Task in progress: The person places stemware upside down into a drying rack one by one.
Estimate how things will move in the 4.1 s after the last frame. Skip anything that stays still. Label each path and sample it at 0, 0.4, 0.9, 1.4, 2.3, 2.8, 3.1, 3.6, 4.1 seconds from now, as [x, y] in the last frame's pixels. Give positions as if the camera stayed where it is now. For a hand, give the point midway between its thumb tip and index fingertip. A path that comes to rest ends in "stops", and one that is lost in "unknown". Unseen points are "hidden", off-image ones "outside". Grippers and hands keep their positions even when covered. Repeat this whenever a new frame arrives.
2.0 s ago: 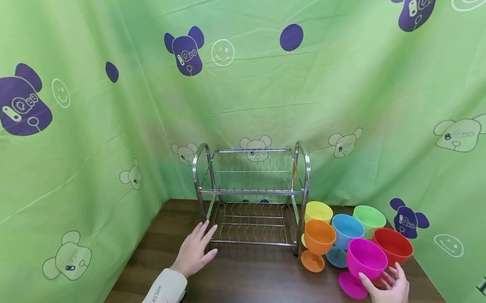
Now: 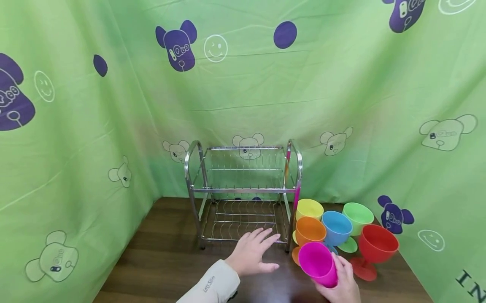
magenta plastic goblet: [319, 266] [299, 266] [290, 267] [285, 264] [274, 255] [272, 241] [277, 240] [278, 237] [282, 226]
left hand: [292, 251] [300, 254] [298, 260] [292, 259] [269, 252] [267, 247] [270, 249] [272, 245] [251, 230]
right hand: [335, 268] [312, 265] [296, 268] [291, 267] [297, 257] [300, 245] [295, 237] [297, 232] [302, 223]

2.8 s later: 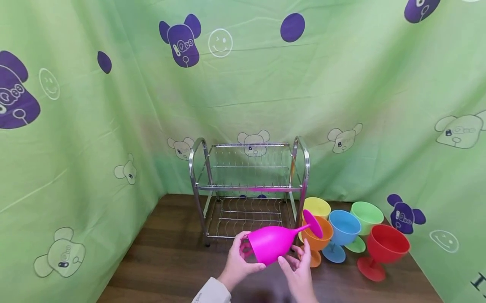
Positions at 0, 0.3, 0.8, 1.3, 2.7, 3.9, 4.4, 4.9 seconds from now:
magenta plastic goblet: [278, 241] [282, 240] [284, 237] [288, 226] [287, 156] [278, 159] [277, 163] [277, 165]
left hand: [272, 247] [276, 249] [277, 246] [256, 230] [207, 181] [211, 189] stops
right hand: [306, 246] [302, 237] [303, 232] [309, 224] [302, 154] [291, 153] [291, 157] [291, 160]

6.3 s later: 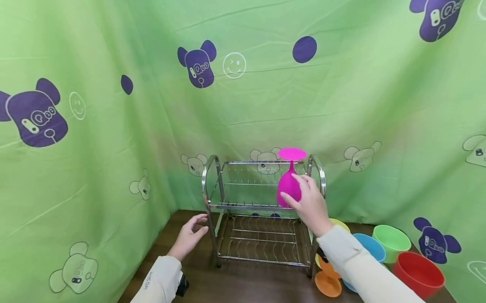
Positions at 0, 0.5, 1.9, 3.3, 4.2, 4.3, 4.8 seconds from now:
orange plastic goblet: [327, 269] [327, 269] [334, 263] [319, 266] [310, 267] [308, 267] [302, 251]
left hand: [220, 221] [242, 241] [296, 282] [323, 263] [313, 267] [310, 266] [299, 258]
right hand: [297, 182] [328, 225] [349, 266] [335, 268] [317, 267] [315, 268] [324, 253]

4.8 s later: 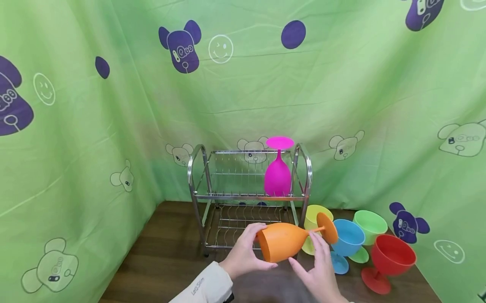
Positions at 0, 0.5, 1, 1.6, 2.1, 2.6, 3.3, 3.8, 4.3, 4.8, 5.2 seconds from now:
orange plastic goblet: [289, 239] [290, 234] [288, 233] [288, 212] [281, 181] [258, 161] [247, 160] [247, 164] [248, 167] [246, 170] [247, 173]
left hand: [286, 246] [285, 249] [282, 249] [243, 224] [206, 209] [207, 200] [213, 201] stops
right hand: [310, 240] [310, 241] [303, 231] [300, 214] [292, 185] [271, 163] [261, 161] [261, 166] [261, 168] [261, 170] [262, 172]

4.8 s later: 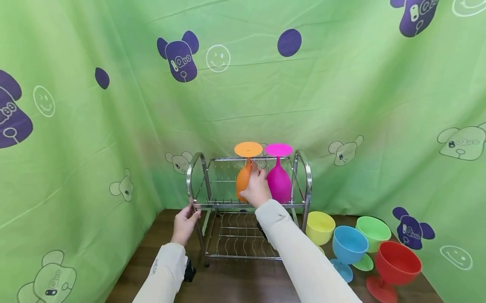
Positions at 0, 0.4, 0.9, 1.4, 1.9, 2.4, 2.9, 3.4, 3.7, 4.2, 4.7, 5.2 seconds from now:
left hand: [211, 207] [211, 207] [211, 206] [211, 210] [205, 215] [212, 228] [226, 238] [236, 244] [249, 250] [270, 265] [286, 274] [286, 266]
right hand: [260, 177] [262, 179] [262, 179] [261, 178] [260, 176] [267, 201] [289, 232] [338, 251] [371, 250] [371, 251] [366, 245] [364, 248]

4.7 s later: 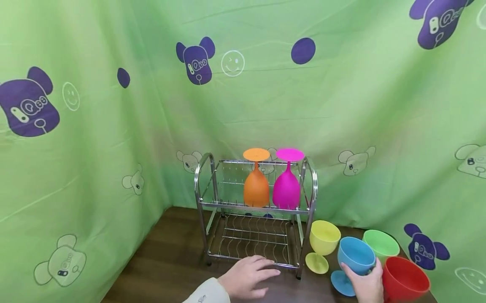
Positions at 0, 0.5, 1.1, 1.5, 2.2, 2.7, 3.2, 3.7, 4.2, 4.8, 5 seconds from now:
blue plastic goblet: [354, 262] [351, 263] [333, 270] [317, 269] [306, 272] [299, 271] [289, 267] [284, 258] [289, 261] [295, 260] [295, 260]
left hand: [286, 279] [287, 271] [297, 266] [305, 262] [313, 267] [305, 268] [291, 265] [281, 262] [286, 269] [290, 272] [290, 271]
right hand: [372, 259] [370, 262] [350, 267] [333, 272] [315, 275] [307, 272] [318, 265] [322, 261] [318, 261] stops

